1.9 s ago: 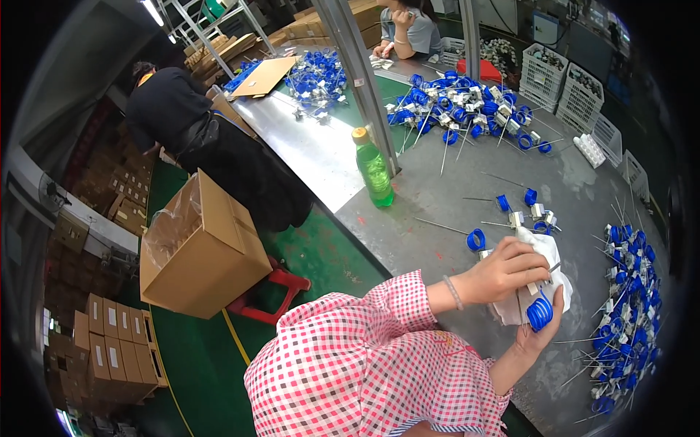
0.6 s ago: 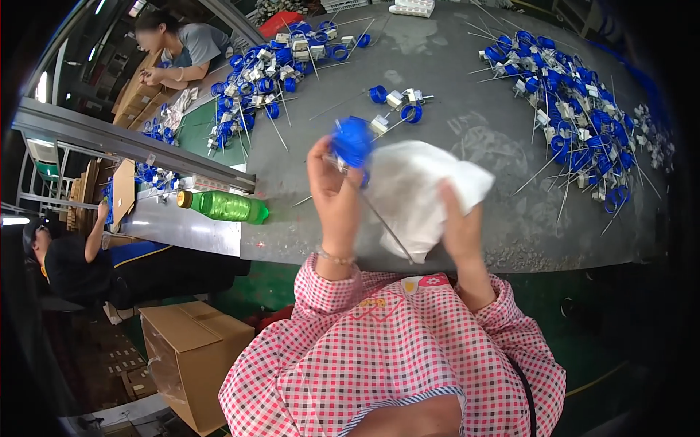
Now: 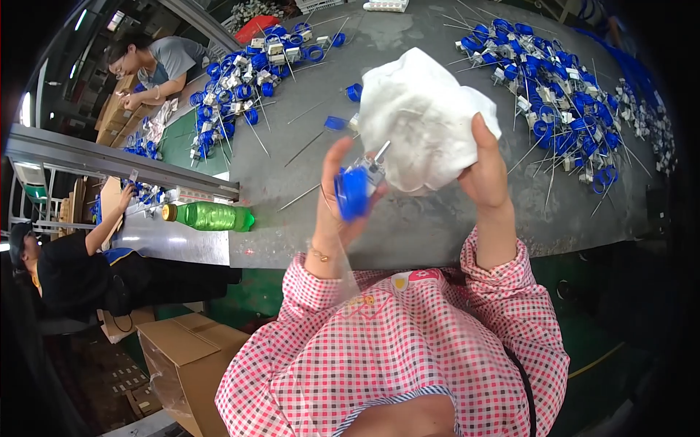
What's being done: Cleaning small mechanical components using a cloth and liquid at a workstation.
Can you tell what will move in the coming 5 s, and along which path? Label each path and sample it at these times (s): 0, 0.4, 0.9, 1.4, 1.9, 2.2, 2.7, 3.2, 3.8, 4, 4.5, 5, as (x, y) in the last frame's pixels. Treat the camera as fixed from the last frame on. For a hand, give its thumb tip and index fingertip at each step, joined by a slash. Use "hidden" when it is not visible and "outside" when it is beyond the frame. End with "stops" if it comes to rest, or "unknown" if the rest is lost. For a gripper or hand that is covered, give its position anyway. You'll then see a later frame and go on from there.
white cloth: (421, 120) (420, 122) (421, 126) (416, 153) (441, 163) (443, 176) (442, 172) (435, 167) (430, 168) stops
thermostat with blue coil: (361, 184) (361, 161) (368, 163) (376, 180) (407, 176) (405, 188) (397, 187) (391, 186) (388, 185) stops
left hand: (364, 195)/(351, 147) (349, 170)/(376, 149) (348, 170)/(379, 153) (357, 176)/(395, 183) (405, 190)/(391, 153) (403, 199)/(399, 171) (396, 202)/(391, 170) (391, 201)/(386, 170) (391, 199)/(384, 170) stops
right hand: (474, 112)/(436, 96) (453, 127)/(421, 110) (444, 151)/(408, 139) (424, 192)/(411, 155) (438, 168)/(435, 130) (439, 178)/(429, 135) (433, 179)/(423, 138) (427, 178)/(414, 140) (423, 179)/(408, 139) (423, 178)/(406, 139) (420, 178)/(403, 141) (416, 176)/(401, 138)

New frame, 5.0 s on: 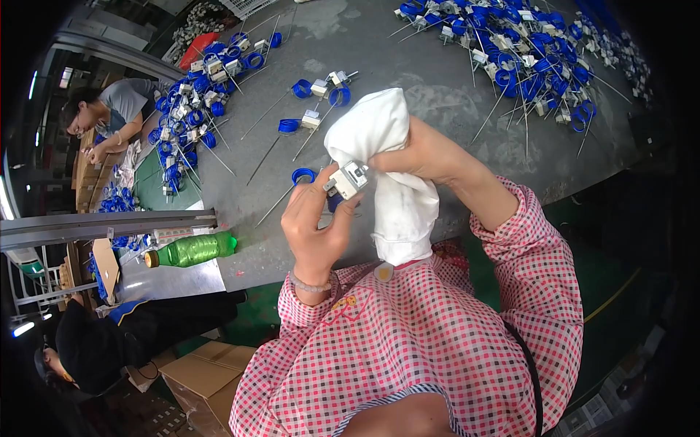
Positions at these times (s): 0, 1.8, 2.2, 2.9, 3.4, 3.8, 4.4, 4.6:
white cloth: (385, 150) (358, 145) (408, 187) (392, 205) (374, 207) (367, 224) (372, 239) (370, 249)
thermostat with blue coil: (347, 181) (342, 184) (369, 205) (357, 221) (338, 225) (318, 238) (320, 241) (314, 248)
left hand: (353, 194)/(335, 167) (342, 192)/(324, 165) (365, 214)/(355, 184) (355, 231)/(347, 208) (333, 238)/(327, 213) (328, 247)/(311, 224) (327, 246)/(314, 227) (326, 250)/(314, 232)
right hand: (375, 164)/(351, 127) (386, 111)/(350, 130) (398, 202)/(378, 152) (384, 211)/(369, 194) (365, 212)/(354, 193) (360, 201)/(333, 195) (353, 243)/(339, 231) (353, 250)/(335, 237)

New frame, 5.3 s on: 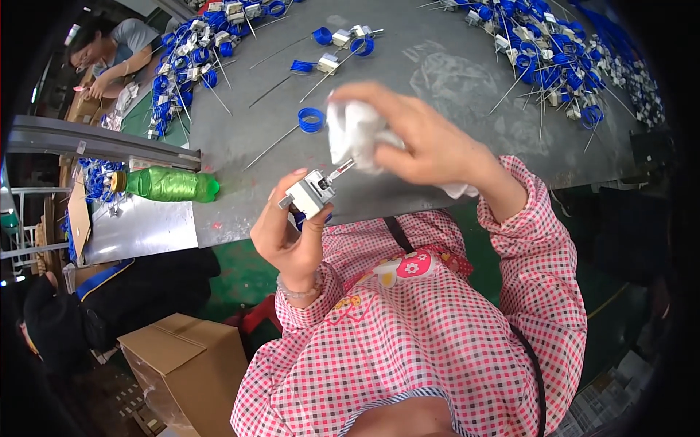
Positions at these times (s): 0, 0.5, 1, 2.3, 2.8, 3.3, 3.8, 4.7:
white cloth: (361, 137) (387, 197) (388, 202) (379, 229) (378, 228) (382, 227) (381, 227) (383, 219)
thermostat with blue coil: (310, 194) (323, 202) (324, 206) (326, 215) (326, 217) (327, 215) stops
left hand: (328, 198)/(299, 174) (334, 207)/(313, 175) (326, 216)/(310, 181) (333, 211)/(305, 190) (335, 211)/(307, 191) (330, 215)/(310, 188) stops
right hand: (388, 144)/(353, 114) (362, 177)/(353, 170) (362, 180)/(352, 178) (352, 192)/(347, 188) (350, 194)/(345, 186) (353, 188)/(345, 183) (352, 190)/(346, 184) (357, 180)/(347, 179)

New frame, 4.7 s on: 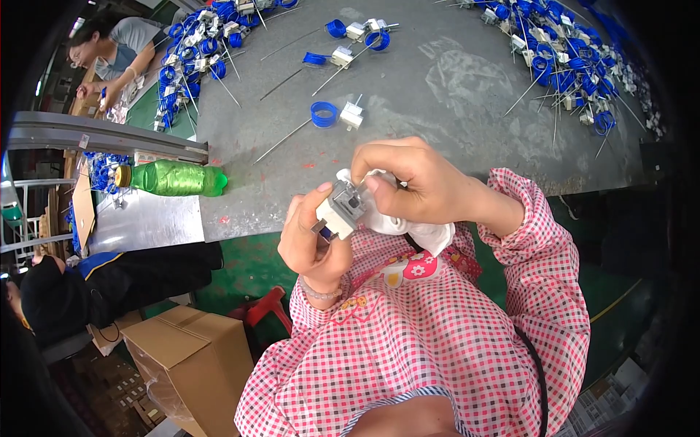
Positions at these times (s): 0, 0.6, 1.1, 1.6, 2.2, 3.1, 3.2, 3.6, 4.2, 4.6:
white cloth: (399, 223) (400, 223) (396, 213) (371, 145) (366, 193) (372, 191) (372, 189) (403, 189) (386, 182) (379, 168)
thermostat with blue coil: (340, 211) (341, 211) (339, 210) (347, 196) hidden (343, 227) (355, 224) (354, 217) (342, 206) (350, 204)
left hand: (339, 216)/(328, 185) (340, 214)/(329, 184) (338, 211)/(325, 182) (350, 202)/(340, 172) (360, 215)/(358, 191) (347, 221)/(343, 189) (348, 219)/(344, 188) (338, 219)/(333, 191) (345, 211)/(331, 180) (352, 208)/(337, 181)
right hand: (374, 182)/(364, 181) (377, 184)/(368, 182) (376, 177)/(365, 178) (399, 121)/(359, 99) (403, 184)/(393, 172) (404, 195)/(383, 182) (405, 195)/(385, 181) (420, 160)/(405, 150) (413, 165)/(382, 158) (396, 187)/(375, 170)

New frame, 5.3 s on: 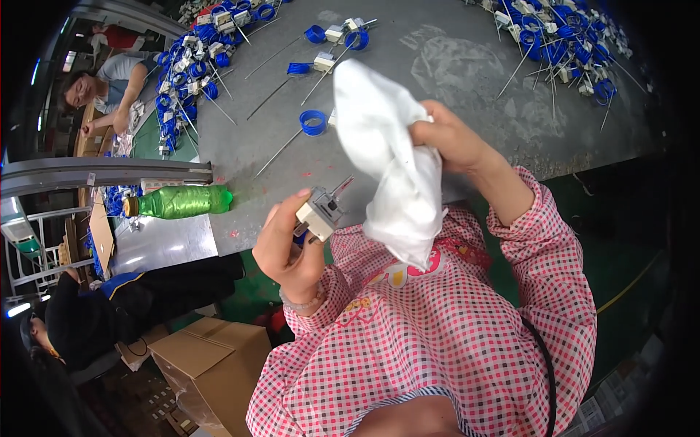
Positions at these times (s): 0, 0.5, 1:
white cloth: (392, 158) (372, 158) (443, 61)
thermostat with blue coil: (318, 215) (314, 216) (307, 113)
left hand: (314, 224)/(300, 194) (301, 219)/(284, 193) (303, 131)/(296, 105)
right hand: (402, 137)/(376, 129) (384, 142)/(375, 131) (520, 82)/(467, 36)

